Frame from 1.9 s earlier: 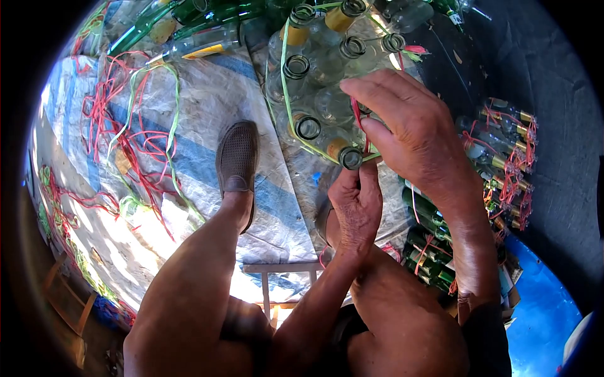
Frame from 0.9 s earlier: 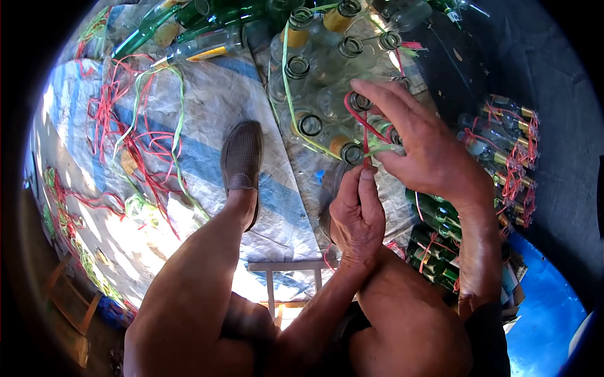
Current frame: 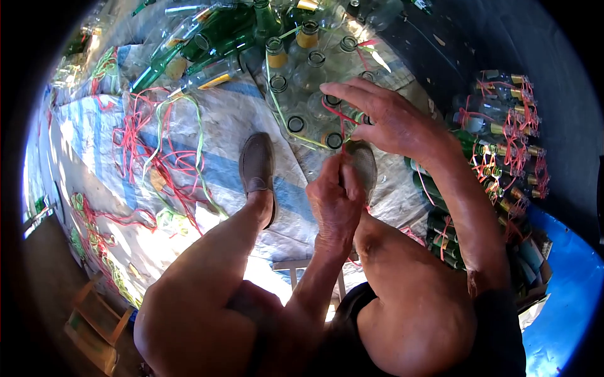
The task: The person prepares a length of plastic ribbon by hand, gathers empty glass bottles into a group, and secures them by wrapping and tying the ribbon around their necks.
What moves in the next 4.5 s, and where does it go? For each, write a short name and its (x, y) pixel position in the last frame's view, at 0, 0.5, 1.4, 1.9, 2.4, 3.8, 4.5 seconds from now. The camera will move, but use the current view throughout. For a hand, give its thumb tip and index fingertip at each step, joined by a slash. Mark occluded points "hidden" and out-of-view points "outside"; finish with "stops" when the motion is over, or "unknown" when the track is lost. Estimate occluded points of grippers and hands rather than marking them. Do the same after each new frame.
red plastic ribbon: (343, 127) (345, 124) (344, 123) (342, 123) (339, 123) (318, 142) (318, 142)
left hand: (342, 164)/(346, 159) (338, 152)/(338, 154) (318, 128)/(318, 132) (316, 136)/(313, 132) (318, 141)/(315, 134) (309, 147)/(309, 144) (309, 132)/(313, 140)
right hand: (363, 125)/(329, 87) (359, 135)/(328, 93) (354, 133)/(331, 93) (350, 134)/(331, 92) (348, 133)/(330, 95) (330, 127)/(313, 128) (327, 126)/(321, 133)

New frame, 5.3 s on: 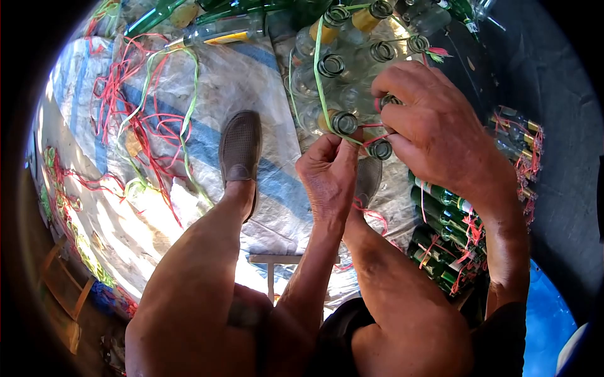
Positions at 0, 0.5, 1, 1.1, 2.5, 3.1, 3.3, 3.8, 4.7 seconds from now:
red plastic ribbon: (372, 134) (384, 129) (385, 120) (385, 120) (374, 123) (372, 132) (377, 138) (378, 136) (368, 130)
left hand: (355, 129)/(358, 140) (356, 136)/(358, 135) (357, 135)/(362, 136) (358, 135)/(363, 136) (348, 139)/(352, 145) (348, 152)/(343, 151) (349, 152)/(342, 153) (365, 109)/(352, 107) (330, 119)/(321, 111)
right hand: (397, 130)/(400, 123) (416, 122)/(426, 117) (413, 98)/(422, 95) (412, 95)/(418, 93) (401, 91)/(400, 85) (377, 143)/(403, 99) (380, 146)/(407, 104) (385, 149)/(409, 105) (385, 147)/(405, 102)

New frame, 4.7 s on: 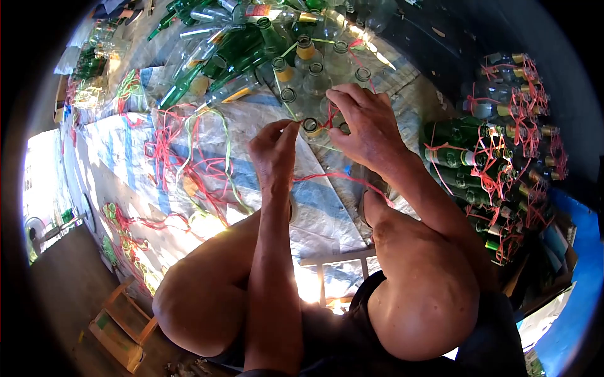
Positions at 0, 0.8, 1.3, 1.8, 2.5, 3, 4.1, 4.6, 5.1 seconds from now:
red plastic ribbon: (327, 123) (331, 169) (324, 161) (305, 122) (314, 108) (322, 110) (317, 109) stops
left hand: (295, 124)/(293, 122) (296, 126)/(297, 125) (296, 121)/(301, 120) (301, 113)/(304, 119) (302, 108)/(307, 116) (304, 110)/(310, 113) (287, 111)/(284, 107) (283, 112)/(278, 92) (279, 105)/(278, 87)
right hand: (338, 128)/(332, 93) (322, 117)/(311, 116) (322, 123)/(309, 122) (314, 111)/(308, 111) (328, 99)/(332, 91) (348, 96)/(356, 92) (345, 108)/(349, 106) (338, 139)/(350, 129) (337, 140)/(347, 130)

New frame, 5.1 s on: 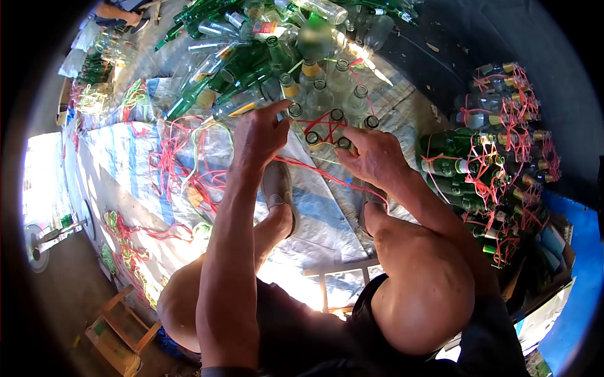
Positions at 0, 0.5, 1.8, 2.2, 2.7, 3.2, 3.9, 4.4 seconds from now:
bundle of clear glass bottles: (325, 104) (325, 105) (337, 139) (352, 165) (358, 176) (357, 184) stops
red plastic ribbon: (320, 123) (320, 123) (346, 166) (367, 190) (373, 199) (370, 200) (353, 231) (356, 231)
left hand: (288, 120)/(287, 103) (289, 118)/(292, 103) (315, 168)/(320, 160) (340, 201)/(338, 201) (342, 209)/(344, 210) (339, 210)/(340, 206) (338, 213)/(339, 208) (336, 217)/(337, 210)
right hand: (340, 152)/(350, 143) (340, 151)/(349, 140) (380, 171)/(388, 159) (404, 192)/(402, 179) (407, 203)/(406, 186) (476, 197)/(473, 178) (371, 210)/(374, 192) (372, 207)/(375, 192)

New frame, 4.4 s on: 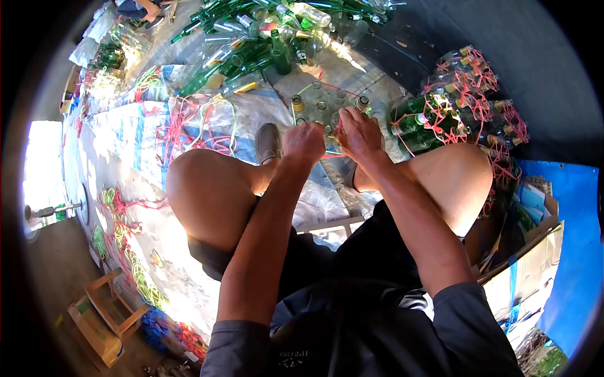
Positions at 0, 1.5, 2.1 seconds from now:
left hand: (315, 139)/(317, 137) (315, 121)/(312, 123) (313, 131)/(312, 130)

